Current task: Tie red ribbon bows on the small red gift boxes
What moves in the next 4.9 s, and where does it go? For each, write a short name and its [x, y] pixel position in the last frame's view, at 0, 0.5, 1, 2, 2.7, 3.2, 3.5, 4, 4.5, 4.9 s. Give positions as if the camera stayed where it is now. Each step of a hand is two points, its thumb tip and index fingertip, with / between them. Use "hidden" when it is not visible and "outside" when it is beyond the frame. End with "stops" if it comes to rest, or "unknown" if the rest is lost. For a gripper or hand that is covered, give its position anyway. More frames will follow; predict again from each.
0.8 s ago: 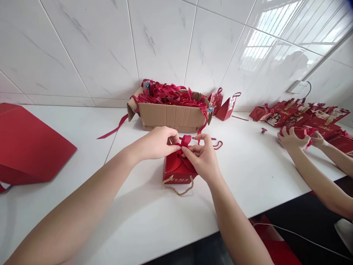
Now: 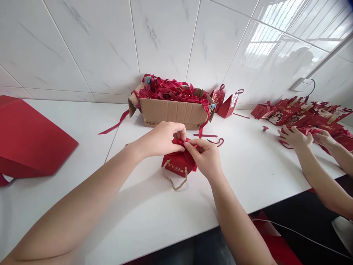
left hand: [185, 146]/[183, 144] [186, 143]/[186, 143] [185, 144]/[187, 142] [183, 144]/[181, 148] [178, 144]/[177, 147] [175, 145]/[172, 147] [175, 143]/[173, 147] [178, 144]/[181, 145] [172, 143]/[179, 144] [171, 142]/[177, 143]
right hand: [185, 144]/[183, 146] [188, 142]/[186, 146] [187, 140]/[186, 152] [189, 138]/[185, 150] [189, 142]/[185, 146] [198, 149]/[197, 144] [199, 132]/[195, 126] [191, 145]/[183, 143] [196, 146]/[182, 143] [198, 145]/[183, 144]

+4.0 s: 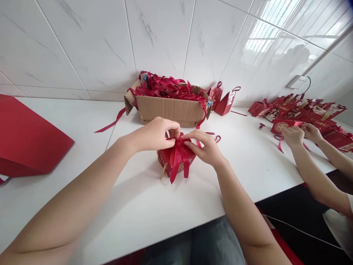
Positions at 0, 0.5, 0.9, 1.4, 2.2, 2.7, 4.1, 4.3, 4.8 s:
red satin bow ribbon: [179, 144] [177, 144] [177, 144] [175, 142] [174, 142] [174, 144] [177, 138] stops
left hand: [174, 141]/[177, 142] [168, 140]/[175, 141] [167, 139]/[174, 140] [166, 137]/[170, 139] [173, 135]/[166, 139] [176, 131]/[174, 137] [175, 128]/[170, 134] stops
right hand: [187, 142]/[179, 140] [192, 143]/[178, 141] [194, 142]/[179, 141] [192, 144]/[178, 141] [188, 147]/[178, 145] stops

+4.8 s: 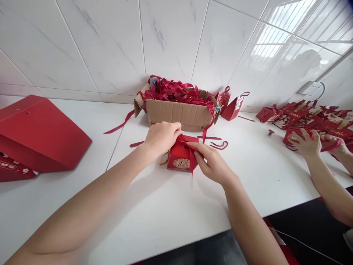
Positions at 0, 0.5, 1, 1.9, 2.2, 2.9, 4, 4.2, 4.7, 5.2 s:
red satin bow ribbon: [184, 141] [184, 143] [184, 144] [189, 145] [186, 147] [187, 146] [185, 149] [186, 149] [186, 150] [188, 147]
left hand: [182, 130]/[177, 136] [185, 133]/[180, 139] [185, 131]/[182, 136] [186, 152]/[179, 157] [176, 153]/[174, 151] [183, 153]/[178, 152] [190, 139]/[186, 142] [189, 138]/[186, 143] [190, 138]/[184, 143] [189, 136]/[184, 139]
right hand: [197, 154]/[186, 145] [198, 155]/[185, 148] [199, 155]/[185, 147] [203, 145]/[191, 144] [200, 149]/[187, 147] [200, 151]/[190, 147] [198, 157]/[184, 150] [197, 159]/[183, 150] [197, 160]/[183, 155] [204, 158]/[196, 151]

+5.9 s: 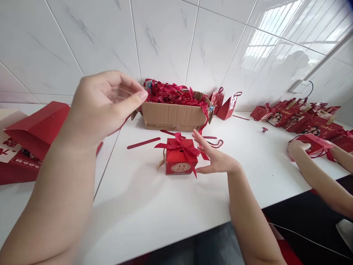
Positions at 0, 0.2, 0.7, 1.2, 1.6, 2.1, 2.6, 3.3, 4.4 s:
small red gift box with rope handle: [181, 158] [182, 158] [233, 131] stops
red satin bow ribbon: [182, 146] [184, 143] [236, 123] stops
plain red tapered gift box: [47, 129] [47, 129] [47, 129] [64, 140] [110, 142] [172, 162] [173, 160] [189, 159] [190, 157]
left hand: [149, 98]/[144, 94] [138, 93]/[133, 87] [80, 105]/[55, 77] [70, 137]/outside [105, 140]/[53, 104] [167, 152]/[154, 125] [169, 144]/[169, 142] [153, 97]/[154, 97] [195, 117]/[181, 115]
right hand: [195, 171]/[191, 132] [195, 166]/[193, 133] [223, 146]/[247, 137] [226, 148]/[243, 138] [223, 143]/[242, 125] [177, 147]/[176, 146] [178, 150]/[180, 141] [202, 134]/[195, 137] [203, 136]/[199, 128]

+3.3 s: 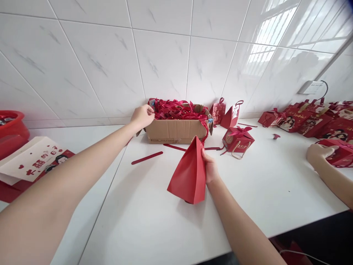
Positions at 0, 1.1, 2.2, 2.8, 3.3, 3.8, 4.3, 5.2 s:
plain red tapered gift box: [189, 174] [187, 174] [189, 173] [183, 168] [195, 160] [171, 187] stops
white printed wedding card: hidden hidden [181, 107] [167, 116] [171, 169] [177, 172] [175, 169] [175, 171]
left hand: [154, 115]/[156, 114] [195, 130]/[182, 128] [180, 103]/[181, 102] [154, 117]/[146, 101] [170, 148]/[173, 149] [170, 150]/[177, 150] [173, 163]/[175, 156] [170, 163]/[171, 161]
right hand: [202, 148]/[195, 150] [200, 151]/[196, 142] [199, 154]/[199, 157] [189, 149]/[189, 148] [188, 153]/[190, 152] [195, 156]/[181, 157] [180, 164]/[191, 150] [180, 166]/[186, 160]

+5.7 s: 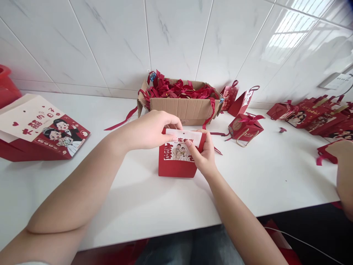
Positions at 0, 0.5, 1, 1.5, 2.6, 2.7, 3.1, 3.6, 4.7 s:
plain red tapered gift box: [178, 160] [179, 160] [179, 159] [189, 154] [193, 150] [193, 150] [193, 149] [191, 151] [190, 155]
white printed wedding card: [182, 146] [182, 145] [183, 145] [193, 140] [198, 138] [198, 138] [197, 137] [196, 139] [198, 143]
short red ribbon strip: hidden hidden hidden hidden hidden hidden [159, 87] [144, 49] [197, 149]
left hand: [178, 138]/[180, 136] [177, 139]/[181, 135] [178, 137]/[180, 136] [175, 97]/[174, 100] [164, 97]/[164, 92] [164, 98]/[163, 92] [166, 93]/[166, 91] [142, 43]/[145, 39] [192, 137]/[196, 142]
right hand: [188, 141]/[194, 138] [188, 141]/[195, 137] [185, 141]/[194, 131] [197, 133]/[205, 137] [203, 130]/[208, 134] [203, 131]/[208, 134] [204, 130]/[208, 134] [202, 132]/[208, 136] [199, 137]/[209, 141]

